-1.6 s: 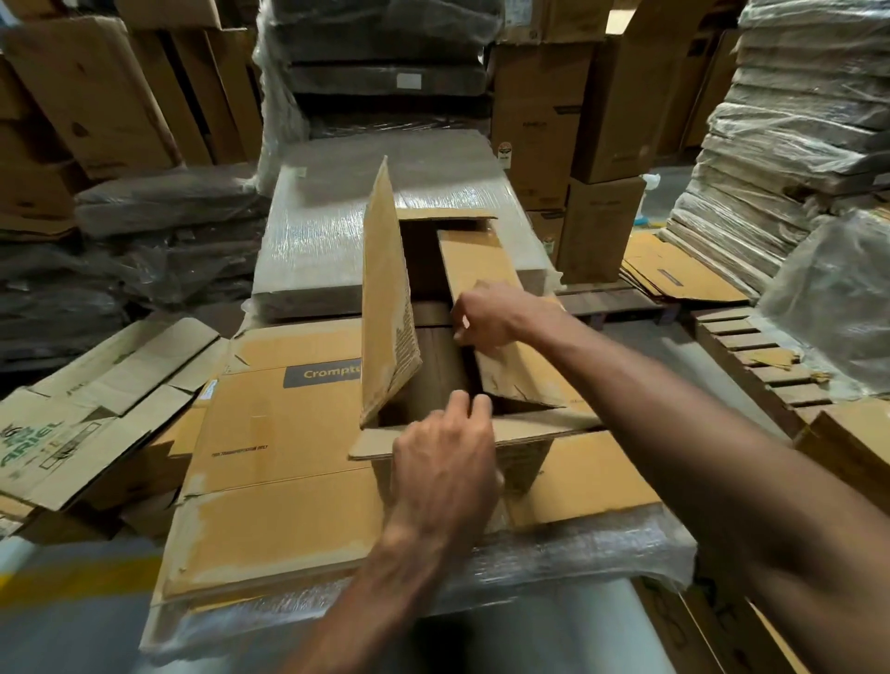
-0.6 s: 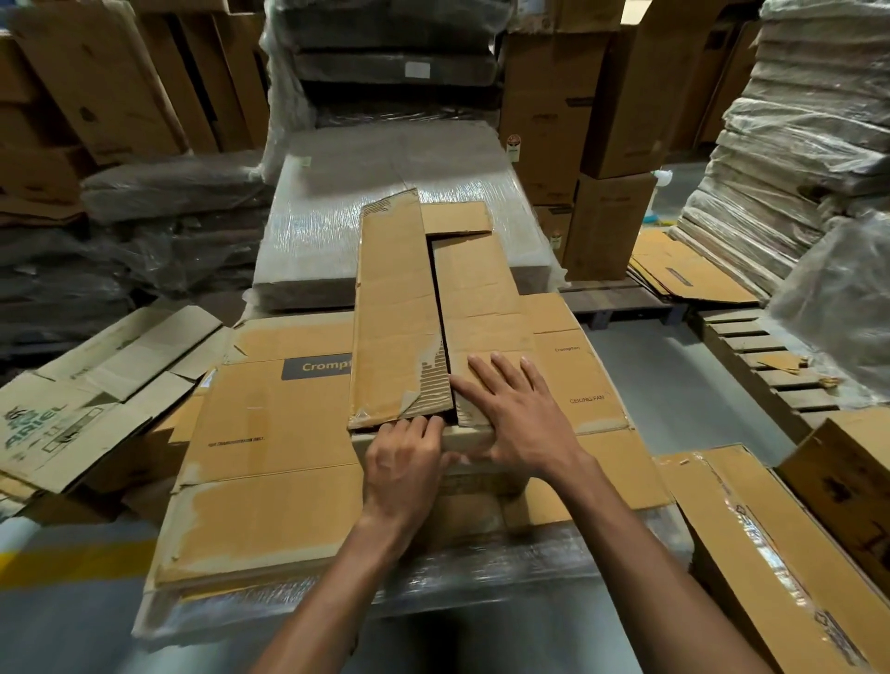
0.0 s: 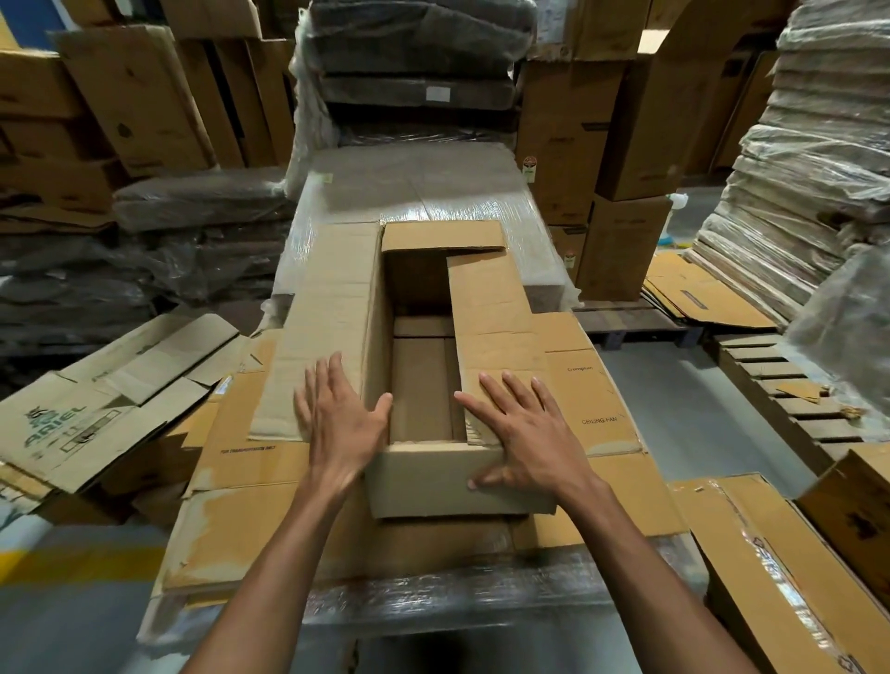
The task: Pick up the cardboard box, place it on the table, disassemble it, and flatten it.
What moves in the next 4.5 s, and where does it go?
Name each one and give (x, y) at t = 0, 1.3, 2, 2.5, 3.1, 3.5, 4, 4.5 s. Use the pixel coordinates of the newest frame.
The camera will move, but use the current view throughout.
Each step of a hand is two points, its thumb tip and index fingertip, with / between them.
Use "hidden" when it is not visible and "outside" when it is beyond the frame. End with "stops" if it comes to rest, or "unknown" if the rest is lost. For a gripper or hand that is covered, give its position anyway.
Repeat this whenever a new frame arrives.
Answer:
brown boAt cardboard box with open flaps: (428, 368) (391, 376) (453, 382) (467, 383) (474, 383) (472, 388) (473, 402) (465, 385)
left hand: (385, 391)/(331, 350) (353, 394)/(328, 332) (428, 435)/(394, 404) (441, 432)/(417, 408) (316, 385)/(277, 345) (288, 392)/(272, 366) (287, 399)/(268, 367) (285, 404)/(265, 370)
right hand: (463, 481)/(458, 384) (396, 402)/(390, 383) (576, 415)/(553, 399) (443, 447)/(458, 420) (440, 450)/(458, 422) (437, 450)/(455, 422) (406, 387)/(429, 349) (430, 322)/(424, 261)

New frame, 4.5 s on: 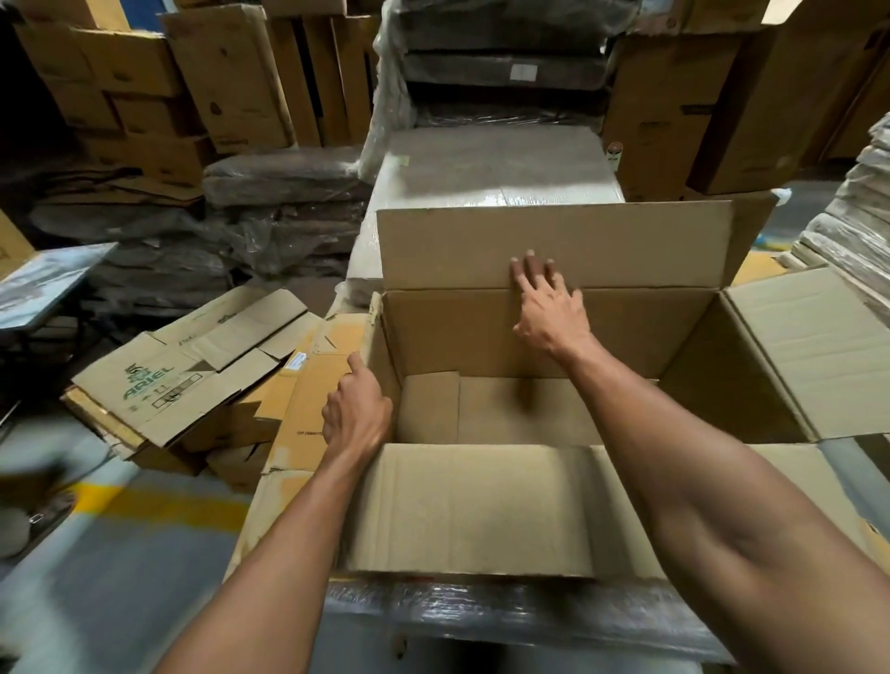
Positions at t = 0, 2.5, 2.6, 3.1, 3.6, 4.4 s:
brown boAt cardboard box with open flaps: (556, 396) hidden hidden (543, 411) (542, 414) (552, 419)

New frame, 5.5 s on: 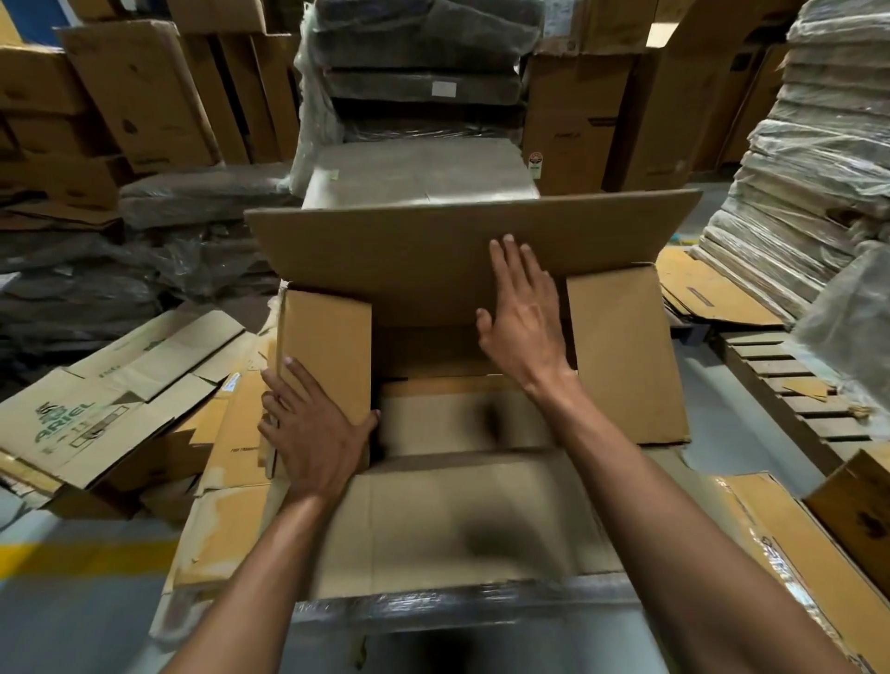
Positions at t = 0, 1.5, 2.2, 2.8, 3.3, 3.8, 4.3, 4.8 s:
brown boAt cardboard box with open flaps: (466, 389) (468, 370) (477, 375) (479, 354) (483, 348) (478, 349) (479, 317) (471, 284)
left hand: (384, 413)/(286, 363) (386, 379)/(302, 325) (388, 382)/(303, 325) (396, 355)/(321, 314) (379, 290)/(360, 313) (338, 309)/(338, 319) (312, 247)/(314, 256) (346, 238)/(322, 203)
right hand: (484, 310)/(503, 239) (541, 399)/(555, 339) (645, 411)/(681, 341) (627, 342)/(634, 318) (579, 387)/(596, 370) (567, 351)/(558, 362) (615, 235)/(607, 274) (631, 216)/(600, 242)

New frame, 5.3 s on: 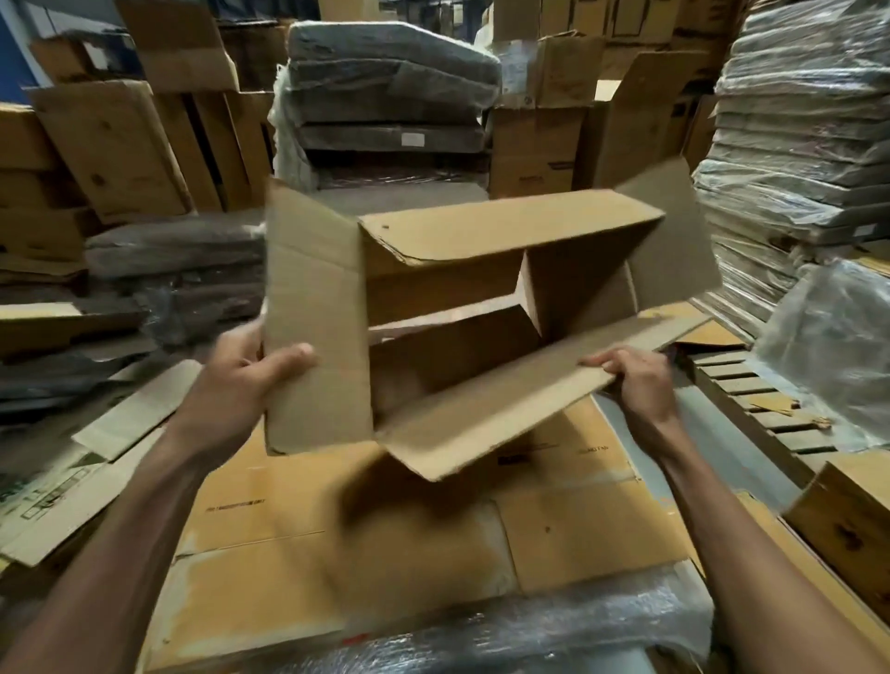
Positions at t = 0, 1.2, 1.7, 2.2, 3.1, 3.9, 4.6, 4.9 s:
brown boAt cardboard box with open flaps: (480, 327) (535, 380) (548, 369) (522, 358) (537, 367) (558, 365) (555, 342) (546, 359)
left hand: (308, 346)/(317, 322) (352, 386)/(361, 357) (381, 352)/(400, 302) (352, 323)/(356, 281) (423, 366)/(441, 325) (437, 434)/(434, 382) (483, 307)/(477, 316) (415, 299)/(415, 307)
right hand: (607, 362)/(580, 366) (465, 401)/(470, 390) unknown

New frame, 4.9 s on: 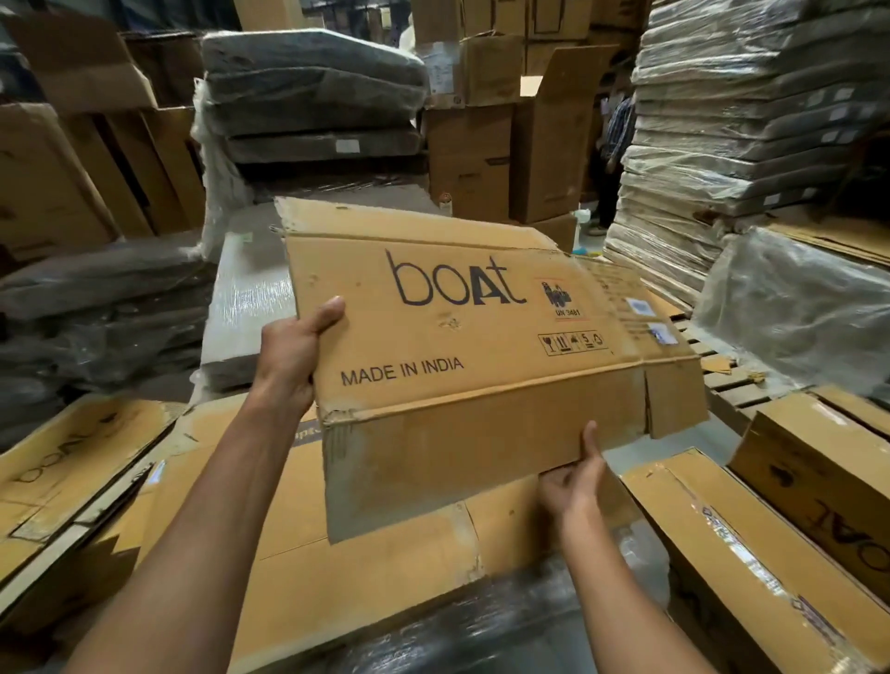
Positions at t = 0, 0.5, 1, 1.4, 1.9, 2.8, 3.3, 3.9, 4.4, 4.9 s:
brown boAt cardboard box with open flaps: (487, 347) (447, 450) (394, 447) (355, 478) (358, 491) (274, 513) stops
brown boAt cardboard box with taped seam: (820, 472) (820, 472) (820, 472) (820, 472) (820, 472) (820, 472) outside outside outside (538, 395)
left hand: (346, 304)/(348, 312) (330, 562)/(347, 547) (299, 547)/(293, 555) (259, 608)/(257, 608) (301, 609)/(321, 622) outside outside outside outside/(885, 477) (620, 495)/(518, 484)
right hand: (583, 418)/(562, 426) (510, 478)/(526, 491) (507, 470)/(494, 479) (470, 518)/(469, 522) (485, 560)/(476, 562) outside outside outside outside (741, 449)/(746, 452)

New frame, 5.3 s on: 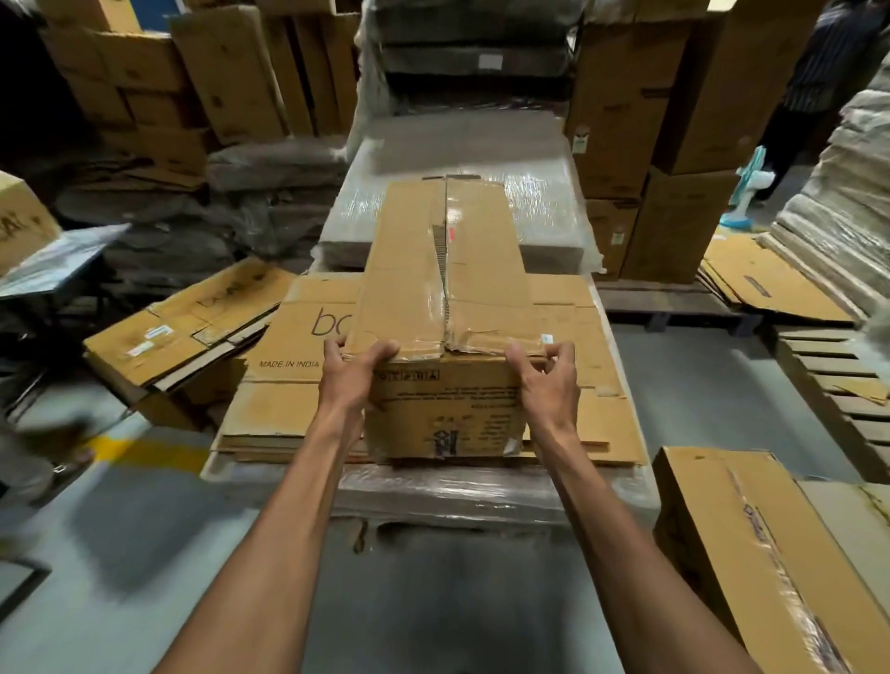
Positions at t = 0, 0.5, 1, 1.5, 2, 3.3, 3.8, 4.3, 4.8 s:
brown boAt cardboard box with taped seam: (445, 313) (441, 317) (462, 305) (483, 289) (474, 282) (479, 306) (476, 303) (475, 308) (484, 307)
left hand: (395, 340)/(351, 331) (464, 356)/(449, 313) (463, 308)/(451, 276) (470, 238)/(454, 210) (441, 206)/(421, 167) (429, 407)/(430, 414) (423, 300)/(426, 285) (437, 314)/(438, 284) (454, 311)/(456, 303)
right hand: (514, 341)/(534, 354) (474, 415)/(454, 429) (468, 388)/(453, 386) (437, 347)/(446, 343) (432, 309)/(458, 319) (411, 371)/(418, 322) (427, 316)/(434, 300) (433, 295)/(441, 287) (455, 285)/(459, 286)

